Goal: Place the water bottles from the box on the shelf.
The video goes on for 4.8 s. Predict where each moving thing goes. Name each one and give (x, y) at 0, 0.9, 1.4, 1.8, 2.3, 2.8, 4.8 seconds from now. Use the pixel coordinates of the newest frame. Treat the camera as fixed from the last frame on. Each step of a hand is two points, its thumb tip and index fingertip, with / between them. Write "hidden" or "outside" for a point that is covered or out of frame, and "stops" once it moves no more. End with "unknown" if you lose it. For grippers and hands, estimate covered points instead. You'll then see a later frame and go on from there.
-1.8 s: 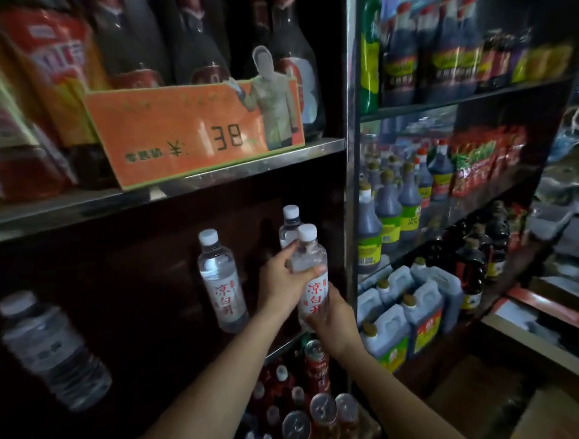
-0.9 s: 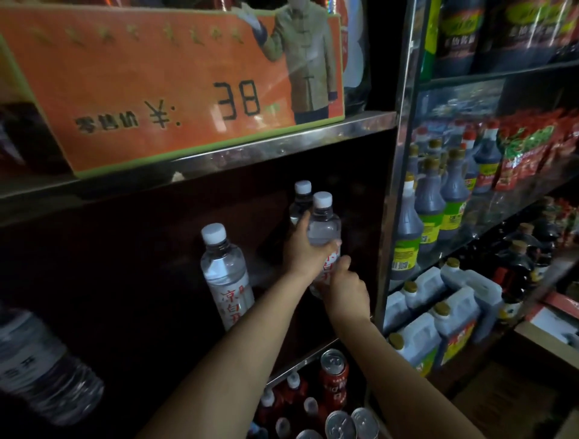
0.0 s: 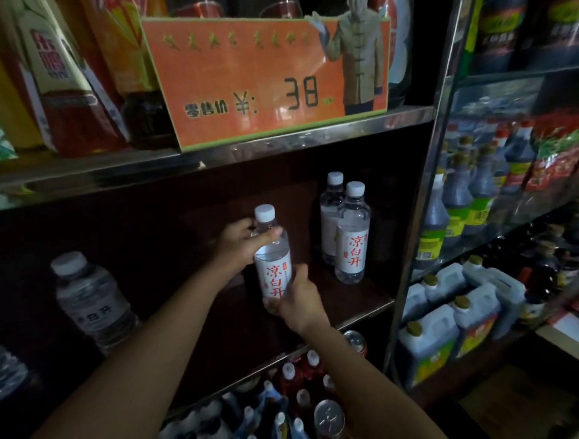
clear water bottle with red-lettered white label: (272, 260) (372, 248) (373, 245) (375, 252) stops
left hand: (279, 231)/(275, 230) (396, 213)/(364, 221) (326, 244)/(317, 244) (137, 412)/(125, 370) unknown
right hand: (265, 302)/(288, 274) (365, 281)/(389, 277) (350, 285)/(376, 285) (194, 387)/(243, 316) unknown

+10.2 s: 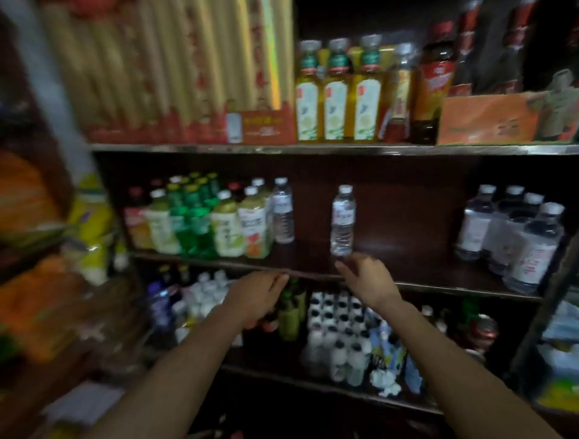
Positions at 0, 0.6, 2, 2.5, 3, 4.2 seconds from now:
left hand: (286, 273)/(284, 280) outside unknown
right hand: (336, 262)/(342, 262) outside outside outside outside unknown

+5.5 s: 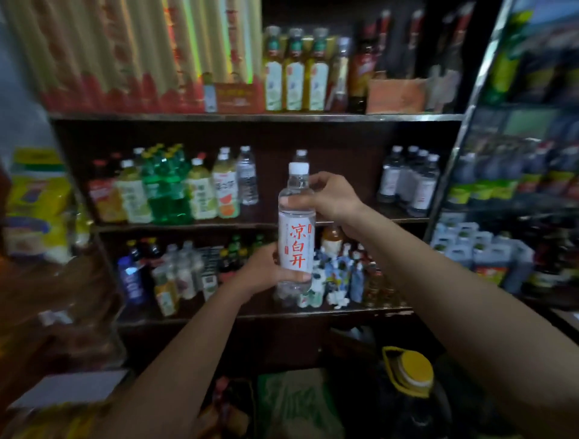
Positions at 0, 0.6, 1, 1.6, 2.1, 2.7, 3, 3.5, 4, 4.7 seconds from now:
clear water bottle with red-lettered white label: (296, 230) (369, 182) (385, 180) (393, 176) stops
left hand: (309, 279)/(302, 256) (368, 218)/(366, 204) (384, 207)/(376, 192) (394, 204)/(383, 195) (400, 203)/(386, 194) (356, 198)/(340, 177) (292, 202)/(280, 190) outside unknown
right hand: (278, 201)/(299, 190) (361, 163)/(374, 156) (382, 166)/(390, 160) (390, 168)/(399, 167) (398, 168)/(405, 165) (365, 155)/(376, 150) (306, 168)/(312, 168) (34, 277)/(55, 277) unknown

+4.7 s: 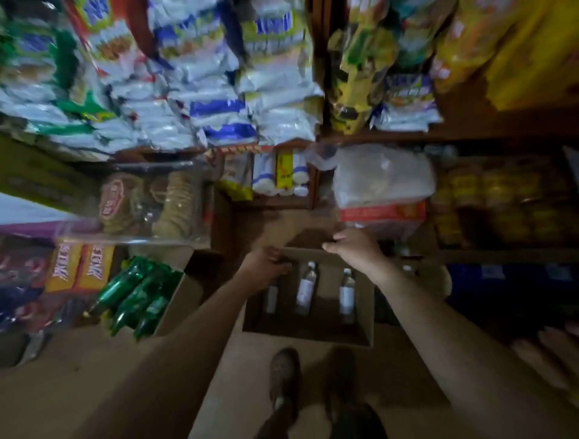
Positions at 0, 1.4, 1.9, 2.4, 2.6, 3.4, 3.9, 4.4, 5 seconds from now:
clear water bottle with red-lettered white label: (306, 289) (309, 294) (329, 289) outside hidden hidden hidden hidden hidden
left hand: (290, 268)/(281, 257) (316, 311)/(311, 305) (331, 322)/(325, 306) outside outside unknown
right hand: (321, 245)/(331, 250) (318, 266)/(321, 268) (331, 254)/(337, 257) outside unknown

